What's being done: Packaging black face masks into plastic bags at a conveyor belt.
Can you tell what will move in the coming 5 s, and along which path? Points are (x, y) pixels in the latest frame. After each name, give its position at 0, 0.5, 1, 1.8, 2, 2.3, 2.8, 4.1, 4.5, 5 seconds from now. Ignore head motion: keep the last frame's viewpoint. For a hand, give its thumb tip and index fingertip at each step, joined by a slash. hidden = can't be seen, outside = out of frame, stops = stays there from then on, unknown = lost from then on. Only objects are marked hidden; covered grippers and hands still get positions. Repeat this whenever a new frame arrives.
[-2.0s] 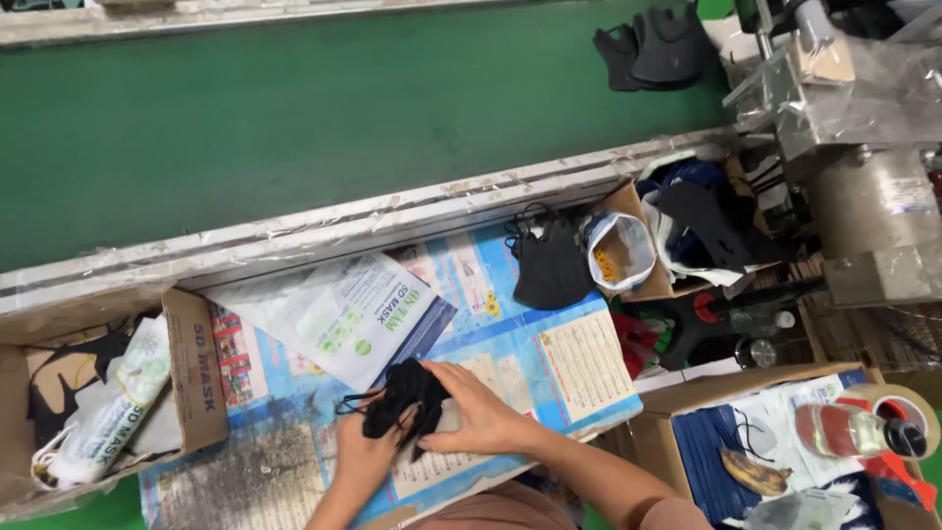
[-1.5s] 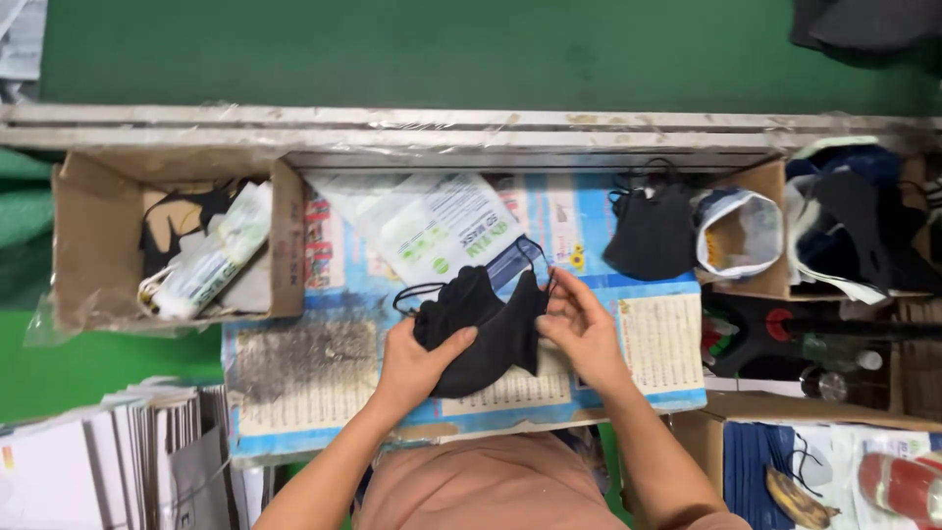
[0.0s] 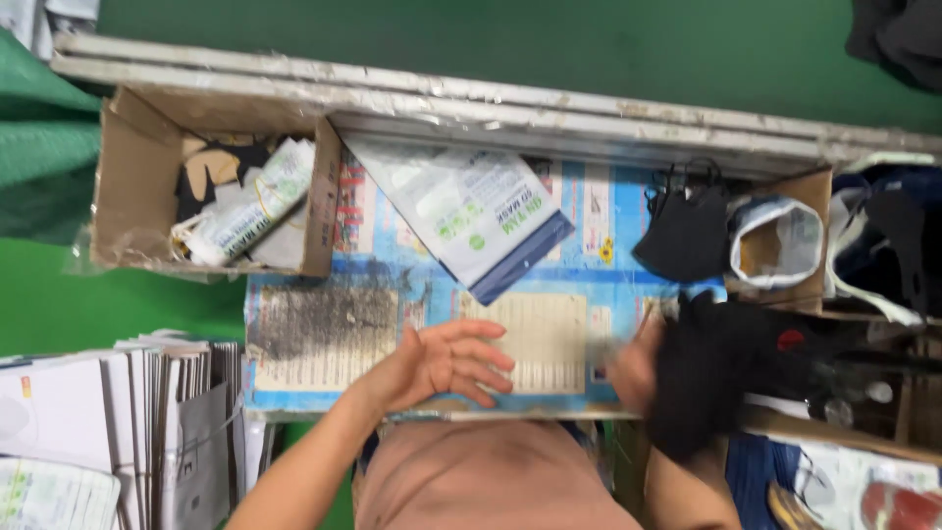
stack of black face masks: (704, 375) (511, 370) (527, 408) (569, 321) (561, 277) (566, 325) (581, 355) hidden hidden hidden
white and blue plastic mask bag: (486, 221) (486, 221) (486, 221) (495, 227) (500, 231) (510, 258) (497, 305) (579, 385) (547, 370) (537, 366)
left hand: (453, 348)/(496, 335) (486, 384)/(500, 344) (492, 400)/(525, 359) (513, 279)/(512, 271) (522, 289)/(522, 284) (532, 294)/(528, 295) (547, 375)/(546, 355) (550, 380)/(545, 372) (526, 338)/(509, 331) (559, 367)/(552, 348)
right hand: (544, 399)/(540, 351) (538, 374)/(539, 332) (526, 377)/(525, 347) (562, 331)/(577, 293) (545, 301)/(545, 283) (532, 341)/(534, 333) (547, 362)/(547, 339) (557, 388)/(560, 383) (584, 380)/(582, 376) (579, 314)/(581, 307)

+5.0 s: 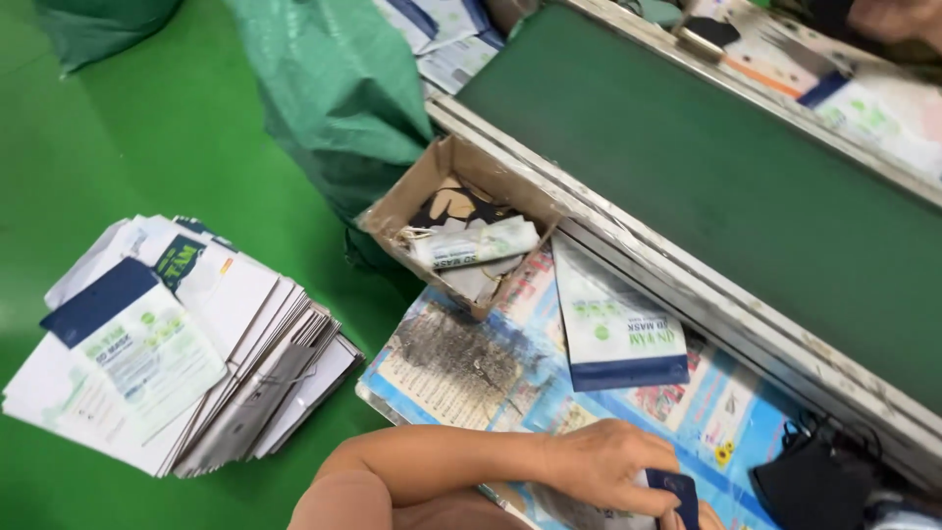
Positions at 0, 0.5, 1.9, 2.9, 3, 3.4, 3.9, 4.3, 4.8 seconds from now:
white and blue plastic mask bag: (618, 503) (594, 481) hidden hidden hidden hidden hidden hidden hidden
stack of black face masks: outside outside (813, 338) (634, 452) (616, 464) (628, 509) (626, 503) (645, 427) (701, 405)
left hand: (663, 506)/(660, 486) (635, 453)/(635, 437) (605, 381)/(607, 323) (575, 478)/(583, 461) (583, 473)/(602, 445) (596, 484)/(625, 477) (587, 481)/(632, 478) (607, 381)/(615, 372) (622, 398)/(626, 386)
right hand: (662, 496)/(666, 490) (664, 518)/(664, 521) (781, 391)/(786, 361) (621, 488)/(652, 458) (615, 491)/(637, 446) (606, 484)/(622, 475) (611, 510)/(634, 442) (636, 453)/(663, 420) (655, 423)/(668, 411)

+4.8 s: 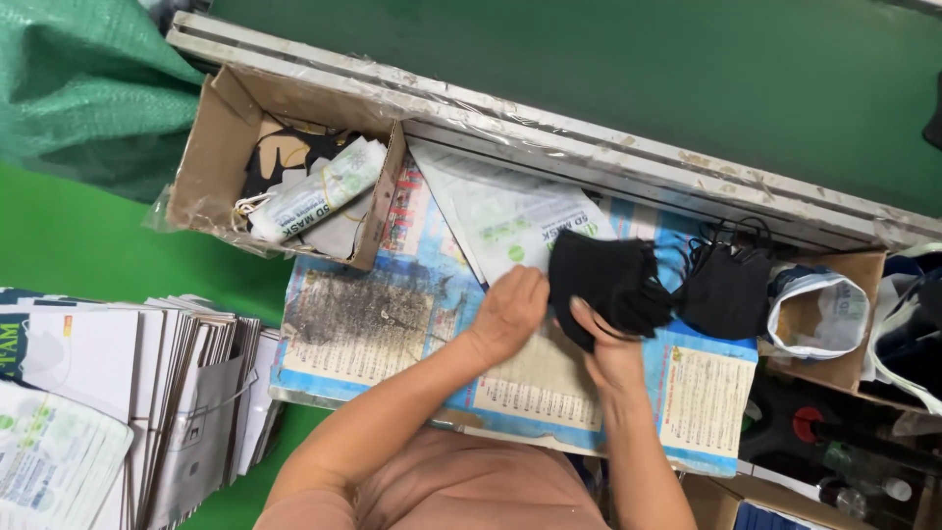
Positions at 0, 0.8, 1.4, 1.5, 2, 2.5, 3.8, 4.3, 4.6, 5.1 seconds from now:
stack of black face masks: (606, 287) (584, 368) hidden hidden hidden hidden hidden hidden hidden hidden
white and blue plastic mask bag: (523, 236) (535, 279) (584, 394) (587, 394) (592, 408) (583, 411) hidden hidden hidden hidden
left hand: (538, 300)/(538, 288) (575, 348)/(566, 313) (609, 391)/(620, 338) (600, 387)/(607, 361) (613, 401)/(604, 393) (601, 410)/(594, 394) (507, 253)/(493, 226) (533, 317)/(515, 249) (527, 329)/(515, 269) (499, 261)/(467, 207)
right hand: (577, 308)/(586, 290) (602, 355)/(593, 332) (587, 403)/(594, 396) (623, 387)/(619, 371) (597, 407)/(602, 404) (592, 416)/(589, 394) (737, 461)/(736, 433) (723, 352)/(734, 336) (694, 105)/(722, 84) (695, 109)/(741, 74)

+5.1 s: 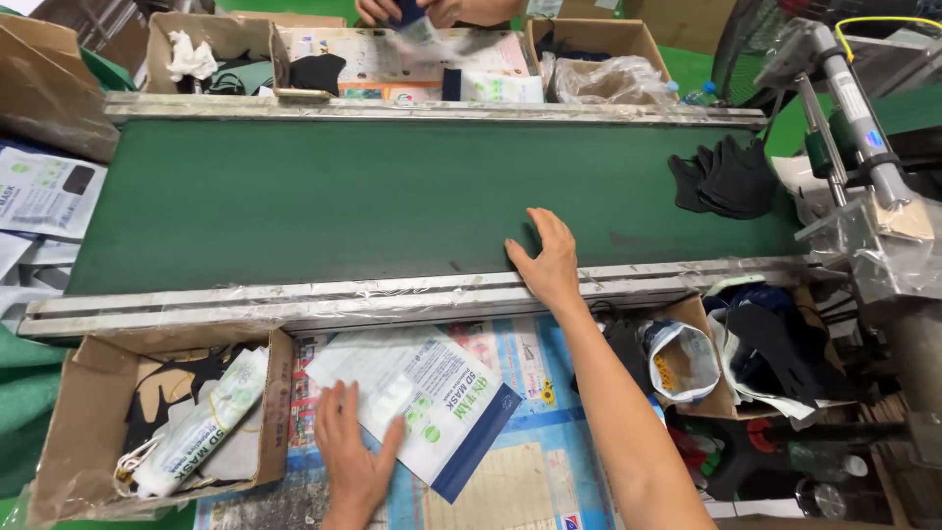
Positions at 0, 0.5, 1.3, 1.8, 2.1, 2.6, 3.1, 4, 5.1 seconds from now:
stack of black face masks: (724, 180) (724, 180) (638, 178) (509, 276) (459, 461) outside outside (579, 442) (515, 441)
left hand: (406, 428)/(359, 389) (408, 410)/(364, 373) (389, 399)/(349, 369) (400, 408)/(349, 371) (459, 472)/(452, 446) outside/(448, 493) outside (483, 479)/(484, 455) (469, 457)/(464, 439)
right hand: (512, 243)/(532, 211) (511, 247)/(528, 214) (588, 207)/(622, 162) (558, 290)/(551, 259) (493, 492)/(492, 427) outside outside (551, 460)/(543, 446) (489, 462)/(480, 446)

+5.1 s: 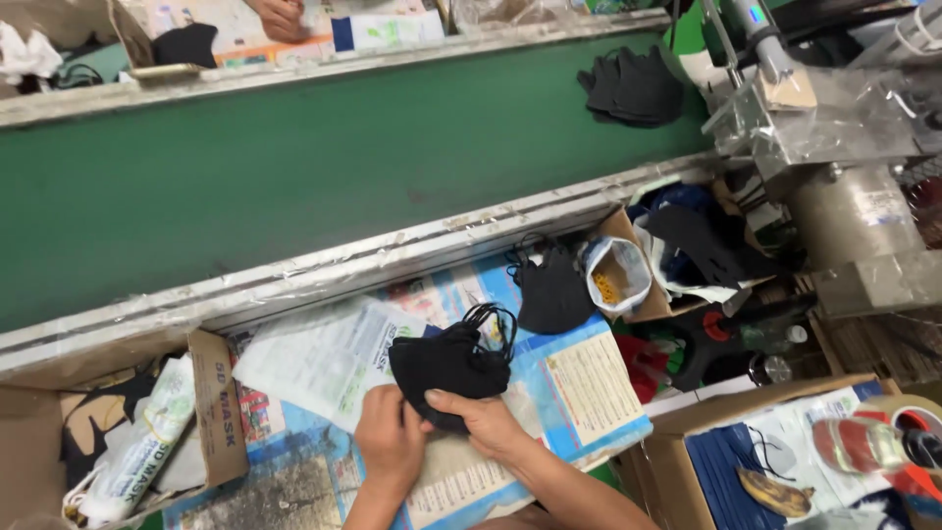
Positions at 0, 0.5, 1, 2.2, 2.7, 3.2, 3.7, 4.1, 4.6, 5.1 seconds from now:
stack of black face masks: (449, 371) (482, 383) (464, 446) hidden hidden hidden hidden hidden hidden hidden
white and blue plastic mask bag: (361, 361) (370, 374) (408, 411) (435, 456) (456, 454) (462, 439) (456, 430) (461, 428) (476, 416) (131, 250)
left hand: (413, 398)/(405, 383) (423, 418)/(413, 405) (461, 465)/(445, 452) (419, 416)/(422, 414) (426, 422)/(421, 435) (441, 430)/(430, 447) (460, 421)/(450, 421) (456, 430)/(451, 419) (429, 402)/(418, 398) (57, 371)/(68, 368)
right hand: (433, 397)/(425, 386) (446, 410)/(436, 397) (464, 451)/(454, 435) (445, 433)/(438, 432) (461, 423)/(446, 412) (482, 420)/(481, 404) (471, 430)/(468, 416) (482, 430)/(476, 419) (540, 409)/(538, 374) (550, 362)/(542, 338)

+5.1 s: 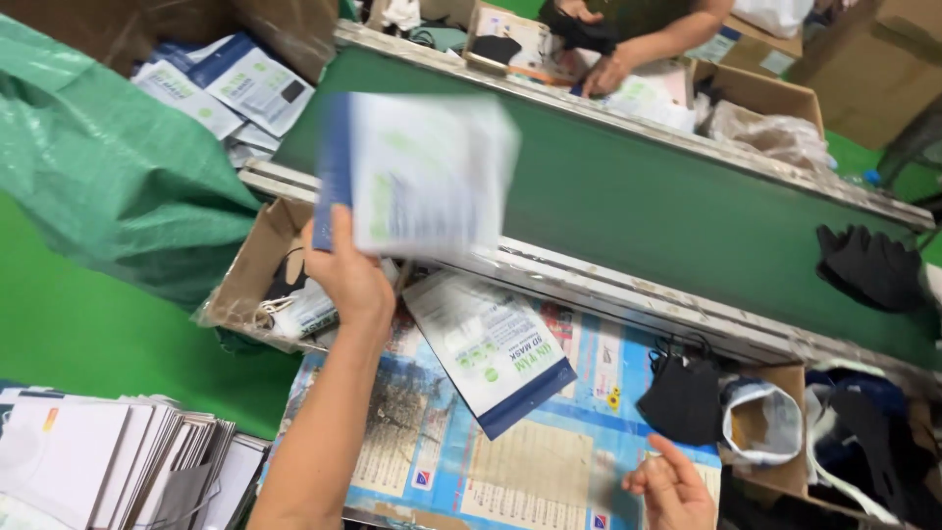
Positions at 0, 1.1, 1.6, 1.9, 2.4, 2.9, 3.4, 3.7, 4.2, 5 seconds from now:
stack of black face masks: (871, 265) (871, 265) (800, 200) (610, 374) (561, 467) (597, 484) outside (604, 488) (652, 437) (635, 445)
white and blue plastic mask bag: (490, 350) (490, 350) (490, 350) (490, 350) (490, 350) (490, 350) (490, 350) (490, 350) (498, 355) (542, 368)
left hand: (368, 223)/(365, 225) (425, 379)/(416, 376) (422, 380)/(413, 375) (466, 409)/(456, 365) (524, 485)/(529, 425) (522, 515)/(545, 488) outside/(576, 516) (555, 487)/(571, 468) (520, 418)/(529, 408) (549, 412)/(547, 405)
right hand: (652, 465)/(653, 439) (688, 253)/(745, 214) (725, 254)/(731, 234) (573, 411)/(577, 382) (557, 466)/(541, 458) (576, 491)/(579, 456) (554, 500)/(561, 463) (563, 518)/(564, 464) (580, 450)/(580, 435) (554, 450)/(552, 434)

